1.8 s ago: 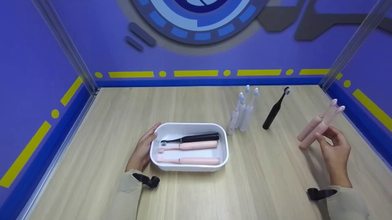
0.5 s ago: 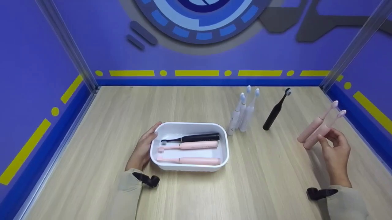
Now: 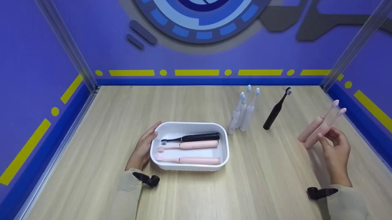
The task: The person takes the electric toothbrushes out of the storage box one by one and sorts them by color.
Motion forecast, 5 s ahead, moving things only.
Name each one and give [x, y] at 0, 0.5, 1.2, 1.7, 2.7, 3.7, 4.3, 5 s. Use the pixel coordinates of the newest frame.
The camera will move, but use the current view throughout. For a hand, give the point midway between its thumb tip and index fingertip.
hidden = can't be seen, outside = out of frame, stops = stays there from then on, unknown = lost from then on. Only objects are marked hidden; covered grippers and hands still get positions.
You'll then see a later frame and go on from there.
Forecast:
right hand: [324, 133] [325, 132] [331, 131] [336, 131] [298, 126] [253, 120] [224, 122] [201, 129]

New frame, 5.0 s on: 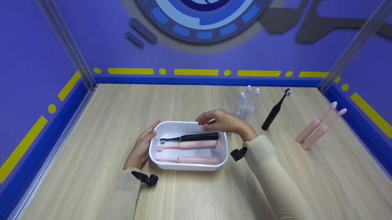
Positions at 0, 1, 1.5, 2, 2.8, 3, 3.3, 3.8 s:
right hand: [201, 128] [190, 142] [189, 147] [189, 150] [191, 151] [191, 152] [192, 151] [195, 149]

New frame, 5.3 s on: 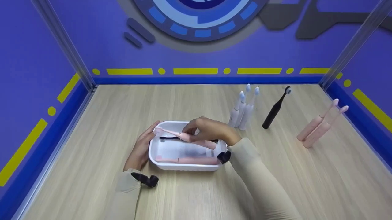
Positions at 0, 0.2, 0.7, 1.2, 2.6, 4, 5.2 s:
pink electric toothbrush: [187, 137] [189, 136] [196, 130] [205, 126] [237, 117] [268, 118] [297, 122]
right hand: [188, 140] [189, 138] [196, 132] [205, 128] [238, 121] [270, 121] [300, 126]

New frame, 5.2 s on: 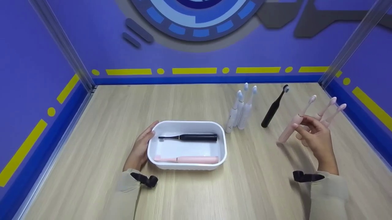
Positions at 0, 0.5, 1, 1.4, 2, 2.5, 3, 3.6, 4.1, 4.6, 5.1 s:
pink electric toothbrush: [296, 121] [309, 125] [329, 129] [333, 132] [333, 134] [331, 135] [334, 136] [332, 135] stops
right hand: [298, 125] [310, 128] [329, 131] [333, 134] [334, 136] [332, 137] [334, 137] [333, 138] [335, 138] [340, 135] [356, 131]

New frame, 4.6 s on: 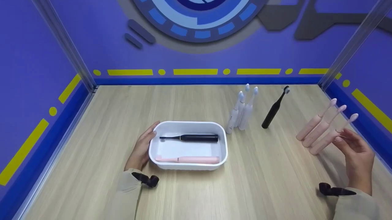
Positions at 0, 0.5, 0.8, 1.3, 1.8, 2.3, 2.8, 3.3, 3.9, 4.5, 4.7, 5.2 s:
right hand: [340, 136] [356, 132] [352, 130] [332, 125] [295, 124] [263, 123] [235, 121] [211, 121] [193, 132] [191, 140] [192, 141] [194, 143]

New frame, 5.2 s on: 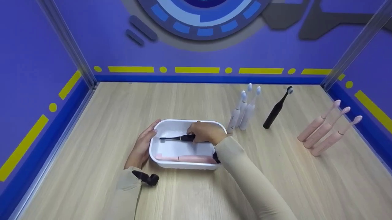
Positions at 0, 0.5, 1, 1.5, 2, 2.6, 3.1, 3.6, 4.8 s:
black electric toothbrush: [189, 138] [189, 138] [189, 138] [189, 138] [189, 138] [188, 135] [191, 131] [193, 127] [212, 116]
right hand: [195, 142] [195, 144] [195, 143] [195, 142] [195, 141] [192, 139] [194, 136] [196, 131] [215, 121]

